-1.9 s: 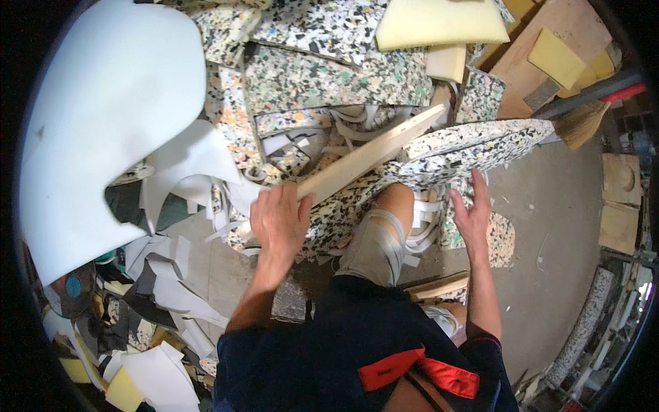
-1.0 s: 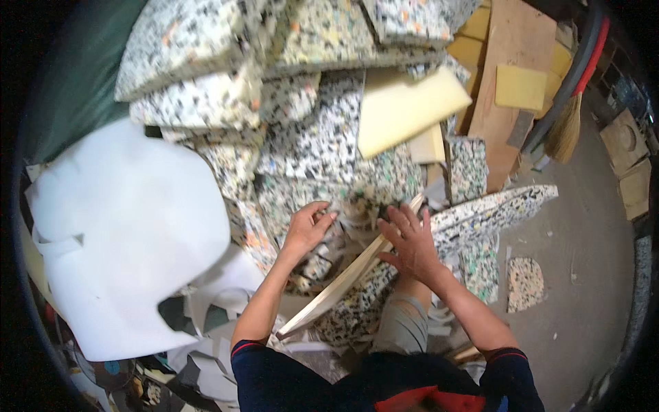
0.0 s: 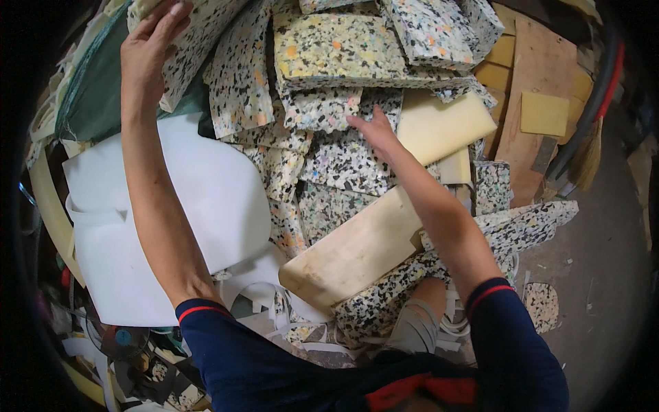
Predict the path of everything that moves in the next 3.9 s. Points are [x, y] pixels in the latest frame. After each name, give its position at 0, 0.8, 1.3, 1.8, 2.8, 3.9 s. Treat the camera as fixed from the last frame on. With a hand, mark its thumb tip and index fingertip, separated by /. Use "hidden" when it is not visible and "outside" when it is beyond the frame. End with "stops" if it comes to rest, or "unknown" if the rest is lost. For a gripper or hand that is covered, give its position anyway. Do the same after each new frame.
large speckled foam slab: [194, 39] [208, 24] [157, 55] [207, 15] [207, 15] hidden
long speckled foam strip: hidden [309, 56] [309, 56] [309, 56] [251, 36] [241, 10]
small speckled foam piece: [321, 108] [362, 22] hidden hidden outside [485, 94]
yellowish speckled foam slab: [345, 51] outside hidden hidden hidden [415, 25]
left hand: [174, 10]/[173, 1] [176, 3]/outside [247, 0]/outside [335, 92]/[344, 47] [239, 56]/[217, 34] [202, 10]/outside
right hand: [348, 121]/[370, 109] [402, 3]/[402, 9] outside outside outside [485, 59]/[475, 58]

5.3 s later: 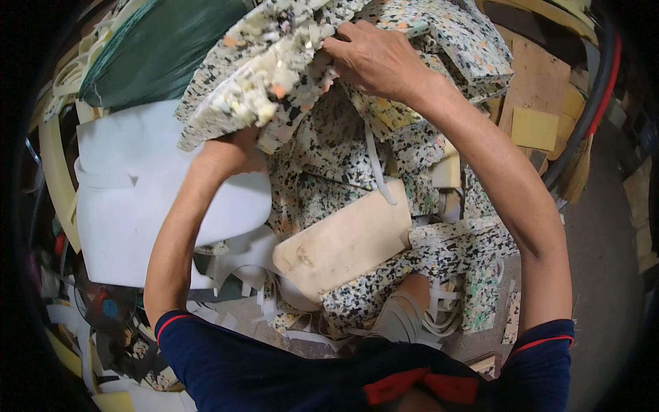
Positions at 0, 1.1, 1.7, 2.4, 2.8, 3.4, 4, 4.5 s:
large speckled foam slab: [247, 57] outside [550, 252] hidden hidden hidden hidden hidden
long speckled foam strip: [288, 93] [221, 29] [257, 81] [574, 263] [520, 400] outside outside outside
left hand: [261, 163]/[264, 101] [178, 13]/outside [238, 125]/[236, 105] [544, 312]/[553, 280] [541, 360]/[549, 352] [460, 410]/[473, 399] [460, 409]/[475, 398] [474, 394]/[483, 390]
right hand: [341, 64]/[331, 46] [508, 10]/outside unknown

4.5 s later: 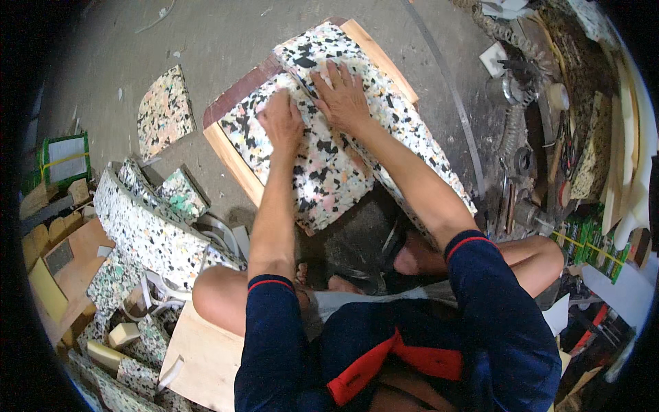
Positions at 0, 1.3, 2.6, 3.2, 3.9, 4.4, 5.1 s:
long speckled foam strip: [381, 118] [386, 119] [390, 85] [443, 75] [452, 74] [450, 71] [459, 75]
maroon seat board with wooden rails: [307, 108] [307, 108] [307, 108] [317, 112] [329, 117] [329, 111] [329, 111]
left hand: [300, 103]/[289, 90] [280, 101]/[256, 93] [276, 100]/[255, 92] [245, 180]/[228, 199] [250, 191]/[233, 205] outside/[578, 405] unknown
right hand: [318, 100]/[312, 73] [330, 97]/[312, 75] [445, 94]/[457, 89] [464, 69]/[476, 59] [389, 124]/[407, 108] [448, 98]/[460, 94] [443, 103]/[450, 96]

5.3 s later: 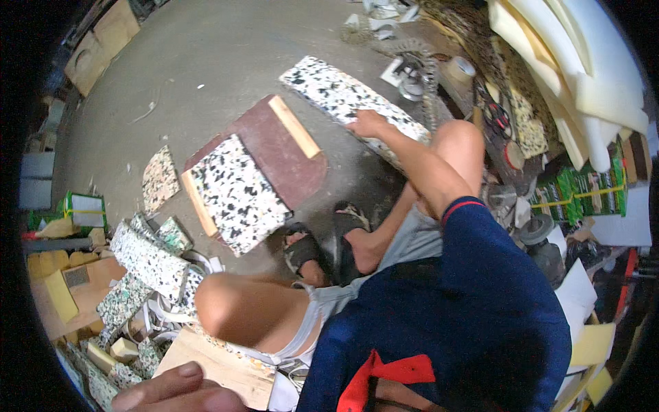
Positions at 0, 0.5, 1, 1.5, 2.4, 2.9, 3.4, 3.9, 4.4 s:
long speckled foam strip: [352, 103] [357, 107] [358, 108] [333, 102] [292, 140] [328, 100] [311, 120] stops
rectangular speckled foam pad: [237, 194] [237, 194] [240, 196] [237, 196] [167, 273] [163, 256] stops
maroon seat board with wooden rails: [255, 162] [255, 162] [255, 162] [255, 162] [255, 162] [255, 174] [248, 179] stops
long steel ruler: hidden hidden hidden hidden hidden hidden [363, 121] [365, 112] [348, 73]
right hand: [347, 127]/[359, 121] [375, 123]/[387, 119] [385, 123]/[406, 107] [373, 111]/[385, 95] [300, 118]/[316, 108] [333, 77]/[345, 63] [370, 130]/[378, 129] [379, 133]/[386, 131] [396, 109]/[400, 107]

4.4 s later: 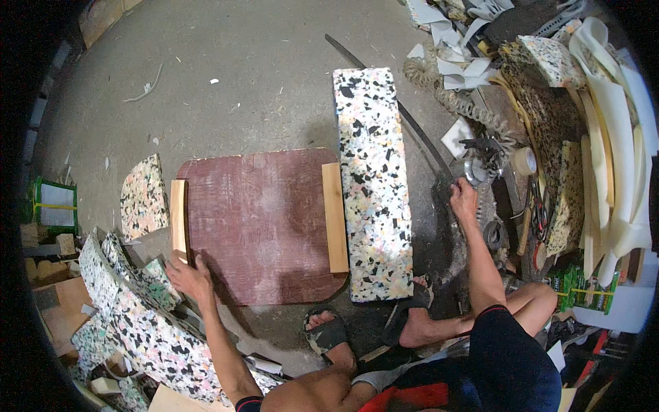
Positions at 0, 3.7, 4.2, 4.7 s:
long steel ruler: [417, 129] hidden [305, 66] [201, 94]
left hand: [196, 257]/[170, 254] [159, 250]/[141, 255] [173, 264]/[149, 257] [174, 272]/[147, 264]

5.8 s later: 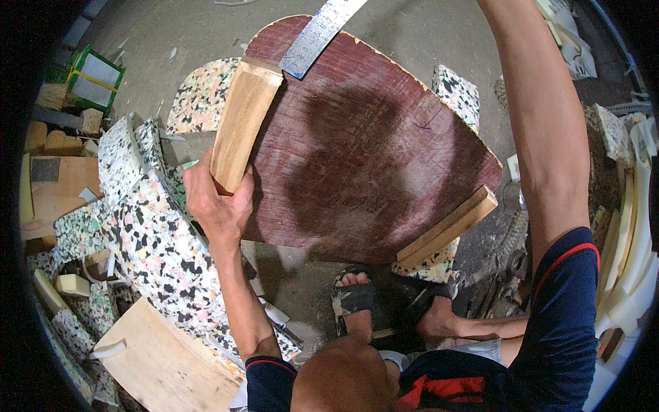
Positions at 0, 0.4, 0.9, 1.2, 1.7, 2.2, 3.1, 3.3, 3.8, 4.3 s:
long speckled foam strip: [456, 105] [456, 105] [456, 105] [456, 105] [472, 171] [344, 188] [312, 216] [306, 212] [308, 204] [301, 194]
maroon seat board with wooden rails: [358, 149] [342, 165] [334, 177] [330, 176] [333, 175] [346, 154] stops
long steel ruler: [324, 29] [499, 100] [498, 146] [478, 157] stops
left hand: [242, 170]/[214, 148] [244, 150]/[223, 138] [246, 175]/[223, 161] [265, 231]/[253, 237] [294, 233]/[295, 243] [269, 213]/[301, 218] [275, 286]/[267, 289] [263, 280]/[254, 282] [268, 272]/[254, 272] [289, 249]/[273, 256]

